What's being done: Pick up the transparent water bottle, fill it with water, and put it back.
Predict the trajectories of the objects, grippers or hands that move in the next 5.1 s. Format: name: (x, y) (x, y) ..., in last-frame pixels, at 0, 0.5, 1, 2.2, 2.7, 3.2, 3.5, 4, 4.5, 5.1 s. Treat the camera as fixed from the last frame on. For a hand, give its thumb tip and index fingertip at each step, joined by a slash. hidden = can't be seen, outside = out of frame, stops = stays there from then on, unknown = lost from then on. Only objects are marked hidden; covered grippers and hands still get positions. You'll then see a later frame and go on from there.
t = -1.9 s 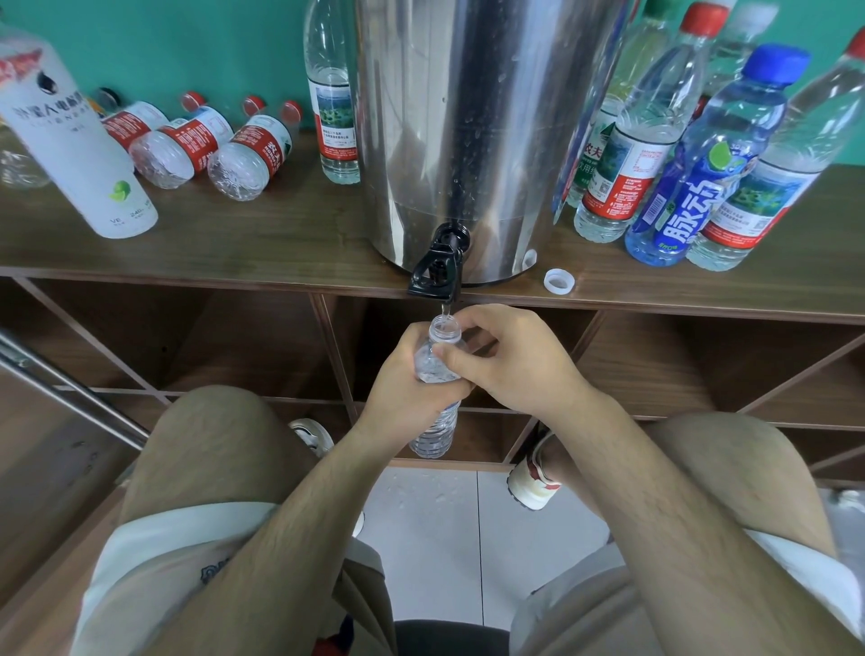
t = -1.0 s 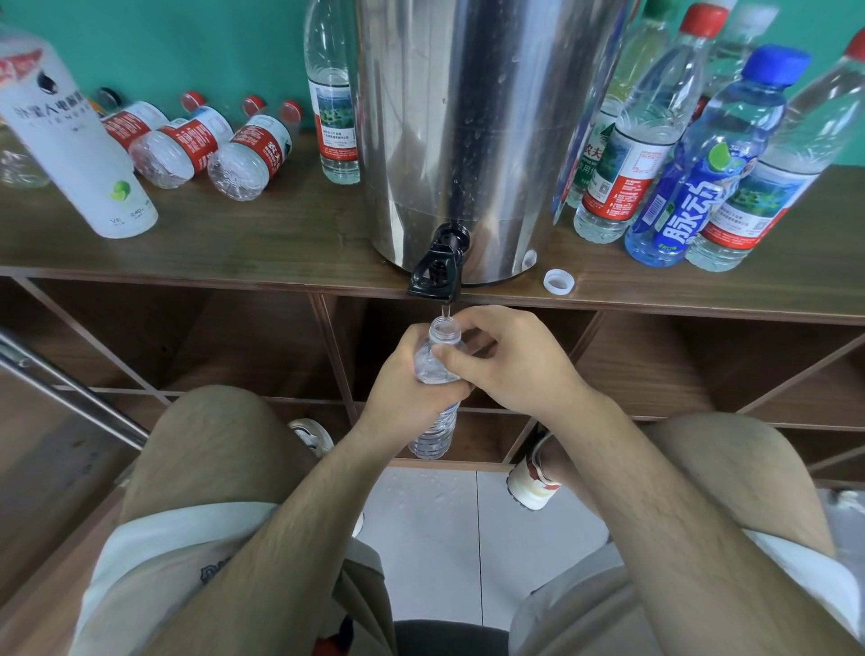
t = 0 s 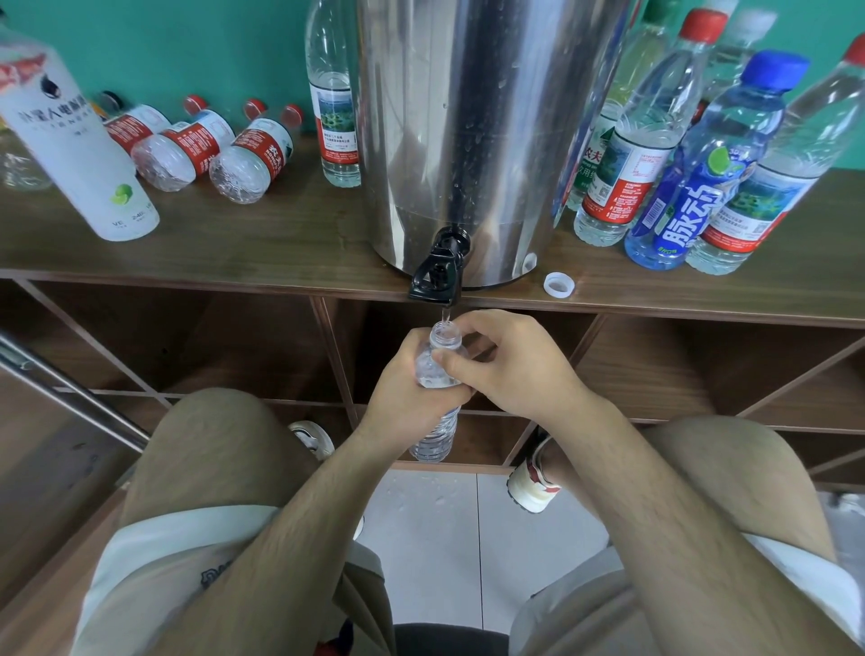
black dispenser tap lever: (435, 279) (435, 279) (439, 279) (440, 279) (439, 280) (437, 280) (437, 280) (437, 280) (437, 279) (440, 220)
right hand: (441, 351)/(440, 338) (477, 304)/(478, 296) (455, 292)/(444, 253) (455, 293)/(443, 249) (456, 294)/(442, 252) (454, 293)/(441, 250) (455, 292)/(441, 250) (456, 292)/(442, 251) (455, 293)/(441, 251) (486, 215)/(481, 268)

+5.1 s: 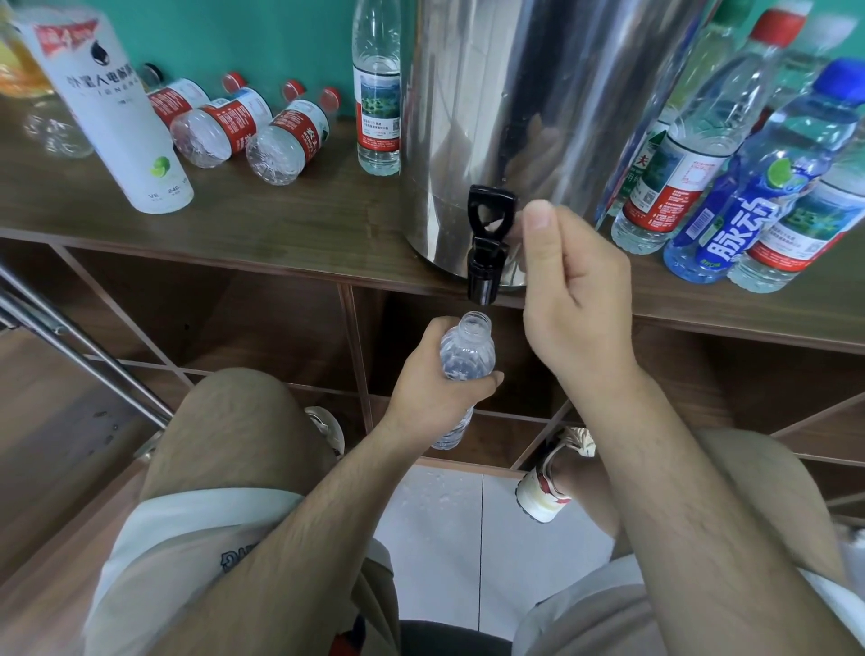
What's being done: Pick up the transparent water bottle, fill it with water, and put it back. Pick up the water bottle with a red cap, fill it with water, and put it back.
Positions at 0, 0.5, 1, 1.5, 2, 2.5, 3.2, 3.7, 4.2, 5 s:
clear water bottle with pale blue label: (462, 380) (460, 381) (461, 381) (469, 387) (474, 397) (519, 420) (283, 193) (311, 117) (336, 69) (339, 62)
white bottle cap: (596, 288) (593, 289) (529, 333) (498, 351) (510, 358) (434, 258) (255, 23) outside outside outside
water bottle with red and white label: (291, 139) (291, 139) (291, 139) (291, 139) (291, 139) (291, 139) (291, 139) (291, 139) (291, 139) (299, 123)
red bottle cap: (330, 99) (330, 99) (330, 99) (330, 99) (330, 99) (330, 99) (330, 99) hidden hidden (314, 79)
left hand: (501, 377)/(468, 329) (501, 372)/(466, 323) (496, 381)/(466, 327) (499, 406)/(482, 350) (505, 418)/(495, 371) (555, 437)/(525, 386) (345, 158)/(282, 84) (346, 91)/(293, 53) (351, 86)/(323, 46) (283, 129)/(280, 114)
right hand: (535, 213)/(523, 267) (572, 294)/(606, 264) (521, 353)/(523, 304) (497, 361)/(484, 337) (482, 351)/(508, 352) (534, 333)/(559, 388) (291, 251)/(317, 127) (298, 150)/(362, 85) (322, 109)/(363, 71) (275, 162)/(296, 108)

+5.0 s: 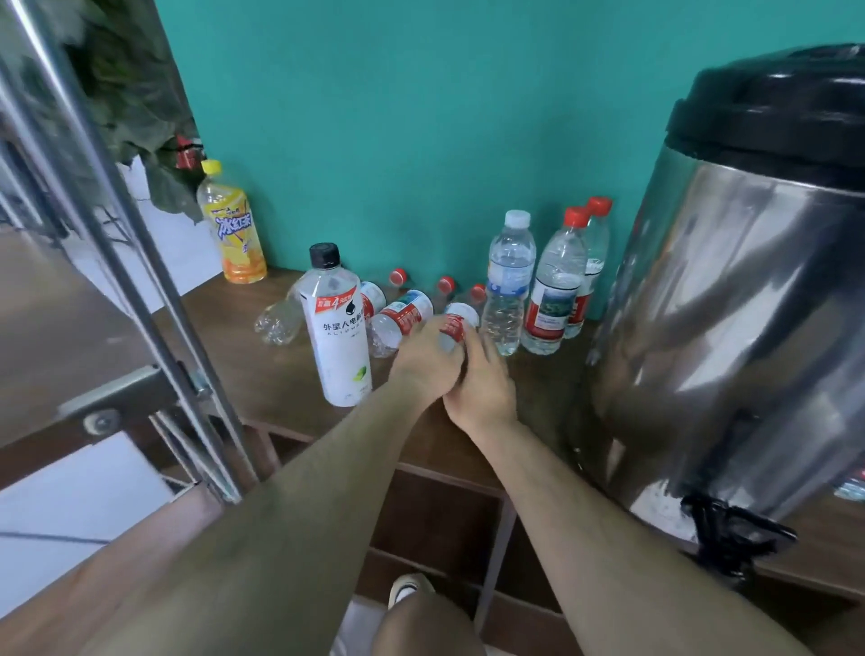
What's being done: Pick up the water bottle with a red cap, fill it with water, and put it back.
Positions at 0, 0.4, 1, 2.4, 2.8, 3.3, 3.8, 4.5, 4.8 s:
water bottle with red and white label: (457, 322) (454, 369) (562, 623) outside (632, 638) (642, 630) (640, 632) (639, 641) (636, 642)
red bottle cap: (477, 292) (442, 323) (512, 496) outside (833, 552) (841, 562) (849, 573) stops
black dispenser tap lever: (743, 530) (743, 530) (743, 530) (743, 530) (743, 530) (731, 516) (716, 573) (667, 531) (667, 531)
left hand: (455, 341)/(449, 323) (453, 391)/(450, 388) (614, 639)/(556, 592) outside/(690, 644) outside/(665, 600) outside/(674, 592) outside/(676, 595) outside/(669, 602) outside/(659, 606)
right hand: (443, 365)/(465, 320) (442, 422)/(461, 376) outside (843, 562)/outside (820, 548)/(847, 547) (728, 541)/(704, 481) (749, 642)/(727, 581) (658, 599)/(658, 611) (641, 599)/(638, 603)

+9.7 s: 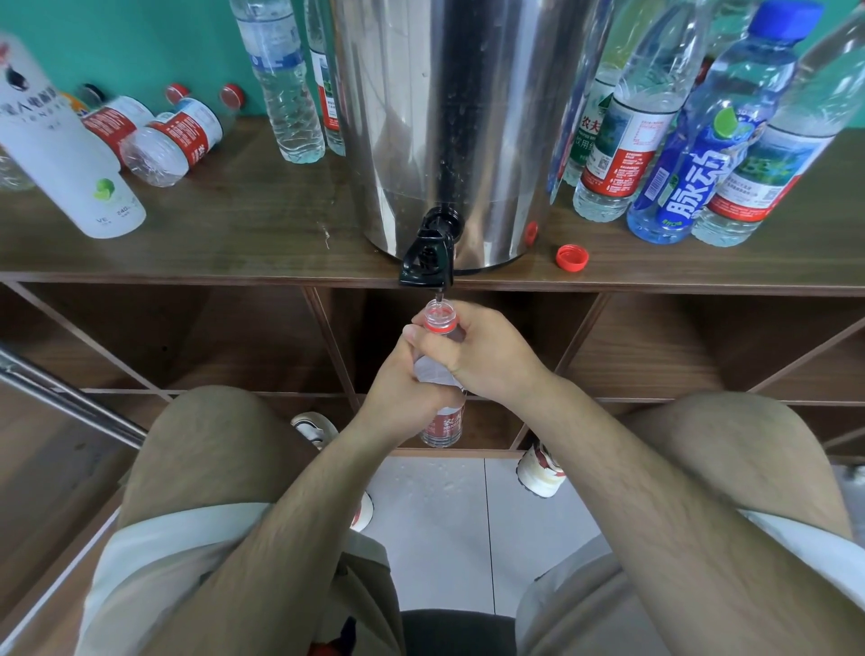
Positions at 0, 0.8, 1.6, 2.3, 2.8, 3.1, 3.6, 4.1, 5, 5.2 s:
left hand: (462, 391)/(449, 333) (461, 385)/(447, 330) (463, 393)/(451, 331) (462, 391)/(451, 332) (462, 391)/(450, 332) (459, 388)/(449, 325) (460, 374)/(452, 311) (460, 384)/(447, 320) (464, 395)/(451, 334) (465, 397)/(450, 336)
right hand: (408, 325)/(414, 335) (405, 326)/(412, 335) (408, 325)/(415, 334) (409, 325)/(415, 334) (407, 326)/(413, 333) (404, 322)/(413, 333) (406, 303)/(417, 319) (403, 320)/(413, 329) (411, 327)/(420, 340) (410, 331)/(421, 344)

